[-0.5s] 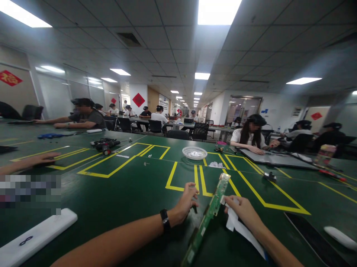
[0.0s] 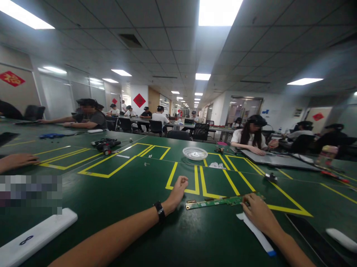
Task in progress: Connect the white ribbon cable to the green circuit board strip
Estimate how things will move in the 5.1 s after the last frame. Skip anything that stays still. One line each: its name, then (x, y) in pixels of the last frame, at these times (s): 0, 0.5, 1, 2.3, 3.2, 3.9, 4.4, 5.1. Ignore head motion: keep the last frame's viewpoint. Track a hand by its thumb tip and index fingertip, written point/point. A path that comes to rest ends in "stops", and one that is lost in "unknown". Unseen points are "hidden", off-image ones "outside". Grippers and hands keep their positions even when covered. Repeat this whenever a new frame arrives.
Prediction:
green circuit board strip: (223, 201) (224, 201) (223, 201) (213, 180) (192, 211) (195, 224) (196, 226) (197, 226)
white ribbon cable: (254, 230) (254, 229) (253, 229) (253, 229) (250, 234) (232, 239) stops
left hand: (187, 182)/(187, 181) (189, 184)/(190, 184) (190, 184)/(191, 185) (213, 201)/(211, 197) (210, 196)/(208, 195) (210, 205)/(209, 208) stops
right hand: (244, 202)/(244, 202) (243, 203)/(240, 202) (244, 203)/(241, 202) (245, 201)/(244, 201) (235, 207)/(236, 201) (216, 206)/(217, 216) stops

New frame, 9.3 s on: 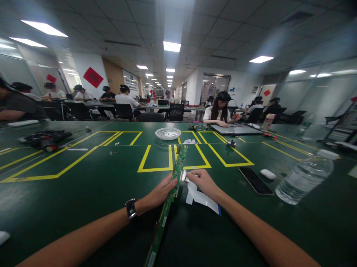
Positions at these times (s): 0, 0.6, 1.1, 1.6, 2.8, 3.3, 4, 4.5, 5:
green circuit board strip: (170, 199) (170, 198) (170, 199) (174, 192) (183, 180) (184, 179) (176, 166) (181, 157) (174, 172)
white ribbon cable: (200, 197) (201, 196) (200, 198) (209, 201) (212, 189) (212, 191) (212, 191) (212, 191) (207, 194)
left hand: (178, 178)/(184, 173) (178, 179)/(184, 174) (179, 180)/(185, 174) (178, 184)/(181, 175) (165, 166)/(166, 166) (162, 165)/(163, 165) (150, 161)/(151, 160) (176, 181)/(182, 172) (167, 169)/(170, 165)
right hand: (187, 174)/(190, 184) (187, 175)/(190, 184) (186, 176)/(188, 185) (186, 181)/(187, 187) (207, 167)/(211, 169) (206, 171)/(204, 169) (205, 171)/(198, 162) (203, 173)/(194, 167) (183, 190)/(175, 183)

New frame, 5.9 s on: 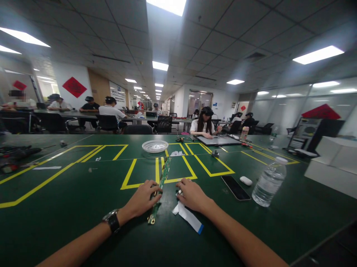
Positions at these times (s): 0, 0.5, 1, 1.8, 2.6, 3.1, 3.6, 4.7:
green circuit board strip: (161, 188) (159, 208) (157, 208) (154, 214) (155, 213) (156, 214) (159, 212) (165, 211)
white ribbon cable: (187, 214) (189, 211) (187, 205) (183, 210) (184, 210) (184, 211) (185, 210) (189, 203)
left hand: (161, 195)/(162, 193) (163, 201)/(167, 191) (164, 203)/(170, 182) (165, 188)/(167, 186) (166, 188)/(169, 185) (166, 189)/(169, 184) (167, 192)/(171, 184) (164, 188)/(169, 185)
right hand: (178, 195)/(178, 187) (178, 198)/(178, 189) (176, 191)/(176, 184) (170, 193)/(169, 185) (170, 189)/(173, 195) (170, 191)/(172, 196) (169, 191)/(170, 196) (176, 183)/(176, 190)

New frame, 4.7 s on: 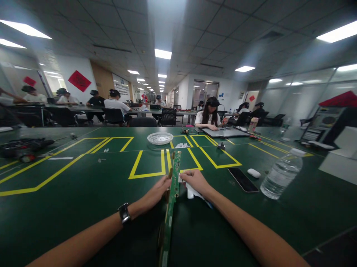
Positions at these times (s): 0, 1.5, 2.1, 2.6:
green circuit board strip: (172, 200) (168, 158) (170, 165) (162, 176)
left hand: (170, 179)/(175, 176) (162, 175)/(166, 167) (165, 176)/(165, 176) (213, 174)/(221, 177)
right hand: (181, 174)/(182, 181) (199, 168)/(196, 160) (248, 228)/(240, 200) (168, 149)/(174, 162)

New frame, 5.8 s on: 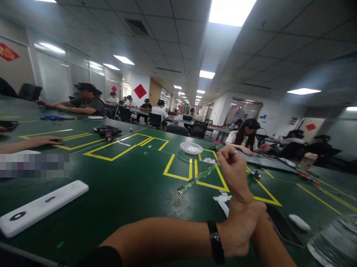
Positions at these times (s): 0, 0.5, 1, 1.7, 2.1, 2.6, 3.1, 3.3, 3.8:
green circuit board strip: (198, 178) (198, 178) (211, 175) (188, 202) (180, 201) (188, 206) (191, 206) (191, 207) (191, 209)
white ribbon cable: (223, 202) (223, 202) (223, 202) (238, 214) (236, 220) (233, 220) (224, 212) (224, 211) (224, 214)
left hand: (266, 206)/(255, 200) (263, 207)/(258, 204) (209, 185)/(212, 178) (204, 190)/(203, 182) (198, 187)/(201, 175) (195, 187)/(196, 188) (199, 189)/(198, 190) (199, 190)/(198, 191) (198, 192)/(199, 192)
right hand: (220, 156)/(227, 162) (211, 200)/(206, 192) (223, 192)/(226, 187) (219, 196)/(225, 192) (219, 197)/(220, 188) (203, 196)/(204, 203) (200, 195)/(202, 203) (201, 195)/(202, 204) (200, 200)/(202, 207)

